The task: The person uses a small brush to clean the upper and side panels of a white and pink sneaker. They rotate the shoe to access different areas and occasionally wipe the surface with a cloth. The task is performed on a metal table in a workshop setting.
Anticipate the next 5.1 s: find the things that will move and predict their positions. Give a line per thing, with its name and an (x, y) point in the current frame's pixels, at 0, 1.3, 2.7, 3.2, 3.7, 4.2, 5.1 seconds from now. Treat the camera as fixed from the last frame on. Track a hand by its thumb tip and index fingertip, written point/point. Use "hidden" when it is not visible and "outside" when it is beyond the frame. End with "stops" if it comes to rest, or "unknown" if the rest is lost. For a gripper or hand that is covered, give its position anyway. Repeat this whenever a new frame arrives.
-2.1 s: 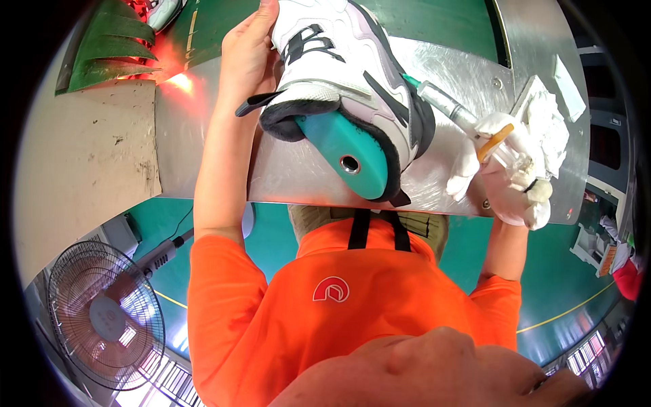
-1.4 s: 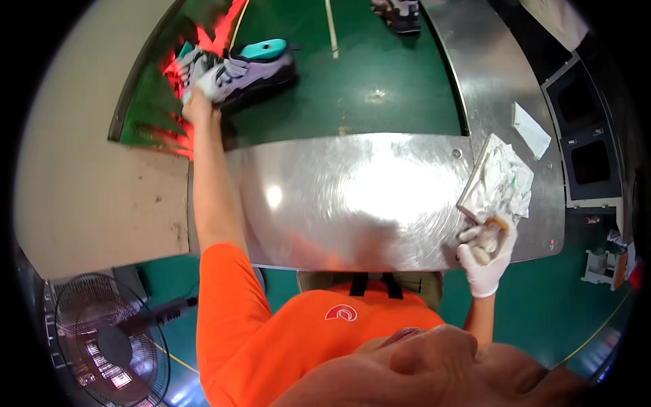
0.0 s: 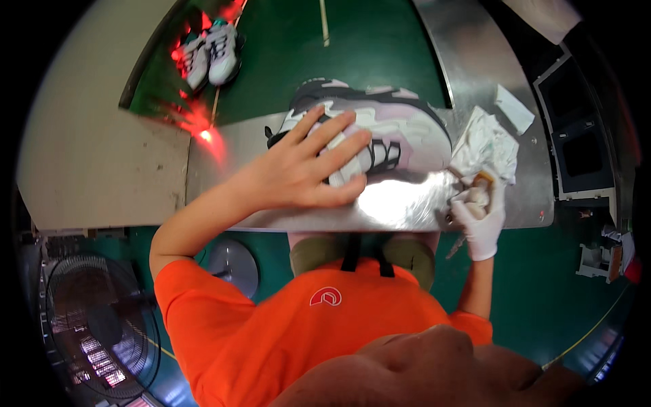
clear syringe applicator with green tip: (484, 173) (376, 152) (403, 153) (431, 160) (451, 175) (447, 186) (453, 203)
white and pink sneaker: (368, 134) (299, 166) (315, 162) (326, 160) (350, 162) (362, 174) (363, 182)
left hand: (340, 173)/(353, 173) (336, 217)/(336, 218) (330, 215)/(334, 217) (328, 210)/(332, 210) (320, 208)/(331, 204) (327, 222)/(342, 218) (333, 228)/(349, 226)
right hand: (455, 202)/(477, 171) (460, 192)/(393, 153) (483, 175)/(426, 149) (503, 190)/(455, 159) (511, 211)/(470, 185) (503, 230)/(449, 183) (498, 251)/(449, 205)

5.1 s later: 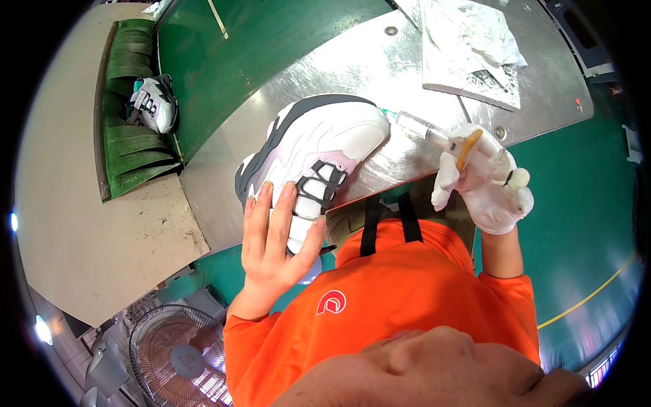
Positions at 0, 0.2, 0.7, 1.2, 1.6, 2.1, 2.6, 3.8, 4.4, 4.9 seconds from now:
clear syringe applicator with green tip: (439, 136) (436, 139) (419, 143) (396, 153) (399, 145) (371, 132) (260, 129) hidden (496, 44) (480, 76)
white and pink sneaker: (308, 161) (307, 162) (306, 142) (287, 132) (287, 130) (255, 147) (249, 145) (368, 217) (245, 154) (257, 135)
left hand: (311, 219)/(318, 216) (310, 221)/(316, 217) (276, 211)/(290, 186) (242, 195)/(247, 133) (340, 90)/(350, 72) (222, 111)/(252, 49) (157, 120)/(179, 78) (419, 122)/(369, 68) (179, 121)/(180, 80) (179, 110)/(195, 83)
right hand: (528, 197)/(442, 137) (520, 213)/(440, 144) (441, 238)/(418, 150) (400, 244)/(391, 168) (404, 240)/(395, 155) (454, 295)/(372, 170) (353, 252)/(276, 134) unknown

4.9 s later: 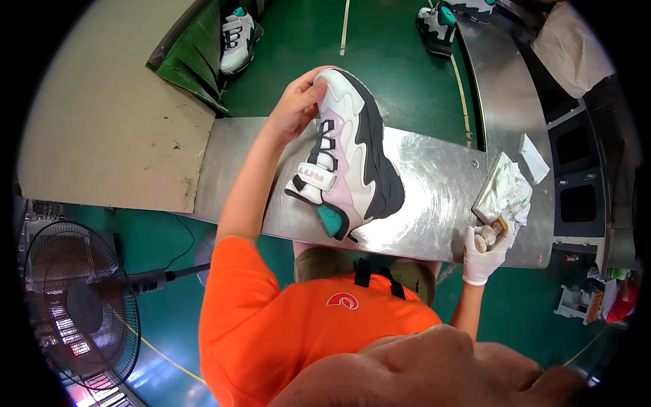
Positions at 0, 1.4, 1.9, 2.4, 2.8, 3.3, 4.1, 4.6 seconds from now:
clear syringe applicator with green tip: (500, 219) (495, 222) (499, 216) (494, 213) (497, 237) (481, 251) (490, 256) (484, 268)
white and pink sneaker: (348, 155) (266, 39) stops
white and pink sneaker: (437, 28) (437, 28) (424, 26) (441, 109) (389, 211) (387, 211) (391, 219) (395, 217)
left hand: (323, 78)/(340, 70) (419, 12)/outside (417, 12)/outside (385, 121)/(405, 111) (359, 251)/(376, 255) (357, 249)/(375, 250) (372, 258)/(391, 255) (370, 257)/(392, 255)
right hand: (472, 228)/(503, 216) (458, 234)/(493, 220) (459, 228)/(496, 213) (464, 226)/(498, 206) (480, 269)/(491, 236) (520, 314)/(480, 249) (522, 311)/(486, 258) (507, 330)/(482, 267)

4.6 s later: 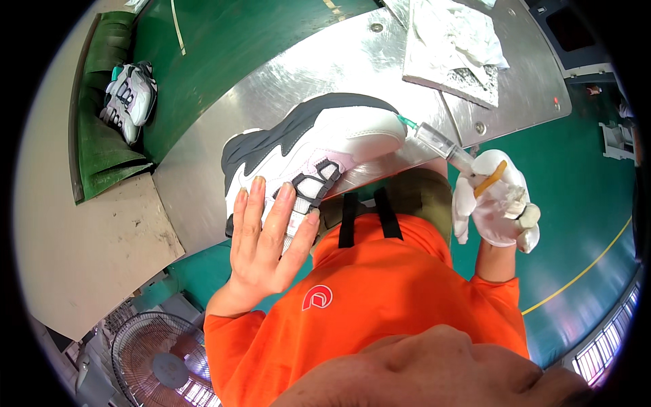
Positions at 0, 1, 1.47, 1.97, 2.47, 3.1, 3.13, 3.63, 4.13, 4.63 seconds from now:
clear syringe applicator with green tip: (460, 160) (452, 174) (439, 163) (469, 76) (491, 105) (462, 188) (460, 187) (459, 184) (446, 146) (415, 137)
white and pink sneaker: (305, 158) (305, 156) (306, 143) (310, 154) (315, 162) (315, 164) (314, 164) (317, 160) (322, 126) (308, 100)
left hand: (300, 218)/(310, 210) (300, 214)/(309, 206) (285, 202)/(297, 181) (303, 213)/(311, 207) (324, 224)/(335, 217) (321, 224)/(337, 217) (321, 225)/(337, 217) (321, 224)/(334, 215) (282, 194)/(299, 164) (252, 172)/(264, 102)
right hand: (533, 250)/(460, 158) (484, 282)/(451, 175) (440, 283)/(438, 179) (439, 162)/(467, 69) (464, 167)/(478, 108) (498, 295)/(461, 182) (496, 294)/(461, 181) (469, 294)/(461, 188) (450, 257)/(442, 160) (417, 228)/(410, 152)

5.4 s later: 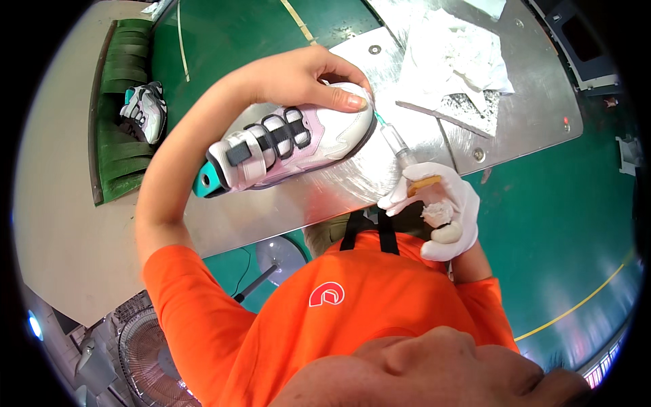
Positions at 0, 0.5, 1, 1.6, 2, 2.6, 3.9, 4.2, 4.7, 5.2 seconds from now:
clear syringe applicator with green tip: (407, 160) (247, 133) (202, 122) (259, 121) (269, 125) (412, 72) (402, 70) (396, 117) (427, 102) (423, 182)
white and pink sneaker: (287, 140) (222, 181) (227, 155) (244, 155) (249, 146) (197, 89) (151, 102) stops
white and pink sneaker: hidden hidden hidden hidden hidden (213, 6) outside (244, 29) (285, 197) (278, 203)
left hand: (355, 108)/(364, 94) (163, 144)/(172, 91) (151, 136)/(164, 113) (168, 133)/(191, 120) (171, 127)/(196, 113) (145, 109)/(152, 103) outside (234, 53)/(225, 29) (275, 207)/(276, 212) (277, 221)/(279, 215)
right hand: (418, 254)/(406, 170) (306, 207)/(262, 145) (249, 164)/(216, 116) (278, 147)/(278, 97) (295, 150)/(284, 96) (395, 138)/(404, 68) (378, 127)/(387, 91) (373, 164)/(384, 140) (412, 154)/(424, 96) (486, 258)/(439, 173)

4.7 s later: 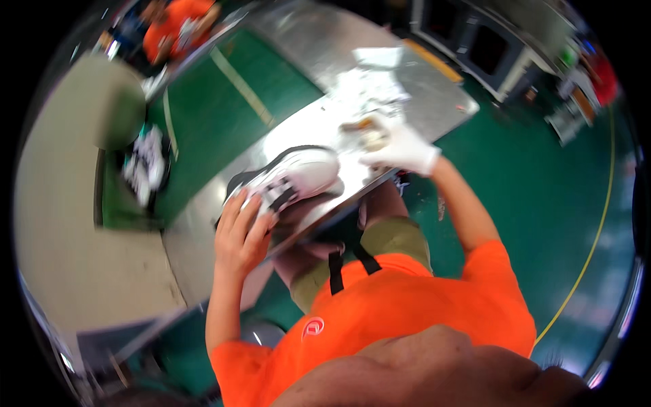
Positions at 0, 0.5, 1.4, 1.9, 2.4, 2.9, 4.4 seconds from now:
clear syringe applicator with green tip: (366, 124) (372, 146) (378, 153) (387, 163) (386, 167) (374, 168) (359, 173)
white and pink sneaker: (285, 183) (277, 199) (291, 200) (290, 198) (290, 195) (288, 190) (284, 149)
left hand: (270, 219)/(274, 213) (273, 229)/(276, 214) (282, 226)/(283, 213) unknown
right hand: (365, 159)/(364, 125) (421, 150)/(380, 143) (442, 158)/(385, 160) (463, 191)/(394, 168) (452, 197)/(390, 174) (413, 233)/(380, 177) (381, 232)/(357, 182)

